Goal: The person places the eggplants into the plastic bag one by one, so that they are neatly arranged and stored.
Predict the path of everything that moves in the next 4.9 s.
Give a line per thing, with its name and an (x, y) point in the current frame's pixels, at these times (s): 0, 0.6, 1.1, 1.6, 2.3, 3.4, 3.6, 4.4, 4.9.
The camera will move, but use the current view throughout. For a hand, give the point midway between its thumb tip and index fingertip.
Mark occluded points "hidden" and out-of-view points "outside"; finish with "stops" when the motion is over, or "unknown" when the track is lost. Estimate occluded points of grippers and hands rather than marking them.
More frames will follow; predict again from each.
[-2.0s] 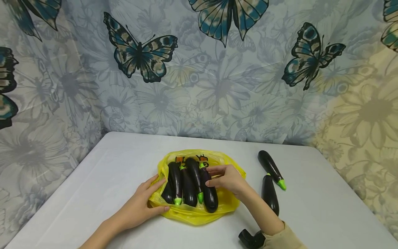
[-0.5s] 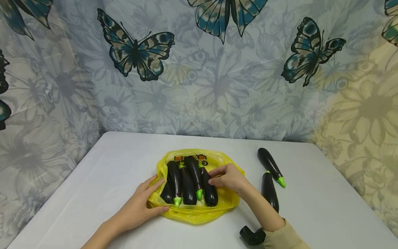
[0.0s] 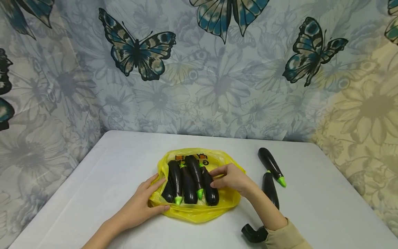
right hand: (215, 181) (215, 180) (217, 180) (226, 166) (241, 159) (282, 158) stops

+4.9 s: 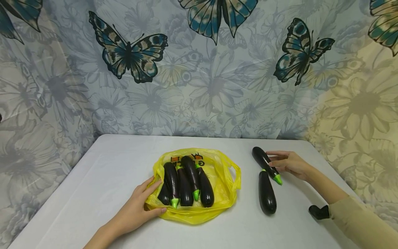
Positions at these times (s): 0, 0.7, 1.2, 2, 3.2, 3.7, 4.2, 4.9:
dark purple eggplant: (266, 164) (271, 163) (271, 159) (255, 162) (214, 176) (212, 177) stops
right hand: (275, 158) (280, 157) (280, 154) (264, 156) (220, 170) (220, 173) stops

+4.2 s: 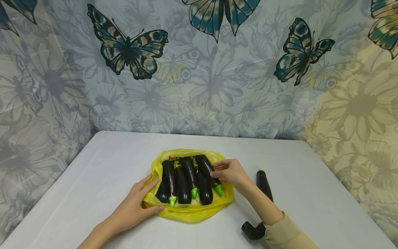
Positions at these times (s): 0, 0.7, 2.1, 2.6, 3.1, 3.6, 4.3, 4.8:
right hand: (217, 171) (218, 172) (219, 175) (224, 169) (237, 159) (242, 160) (270, 164) (281, 174)

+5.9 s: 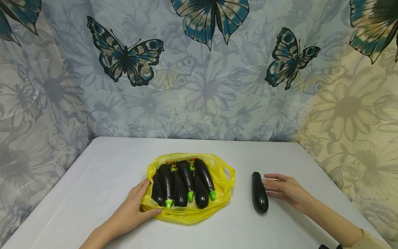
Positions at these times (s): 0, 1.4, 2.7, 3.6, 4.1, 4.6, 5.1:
dark purple eggplant: (259, 192) (258, 192) (254, 185) (220, 184) (217, 183) stops
right hand: (271, 179) (266, 179) (263, 174) (226, 172) (224, 172) stops

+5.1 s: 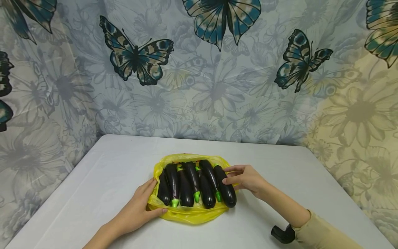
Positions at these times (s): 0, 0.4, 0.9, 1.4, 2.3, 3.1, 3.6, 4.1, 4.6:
right hand: (229, 177) (229, 175) (231, 178) (232, 181) (233, 185) (232, 185) (232, 185) (232, 184) (233, 182)

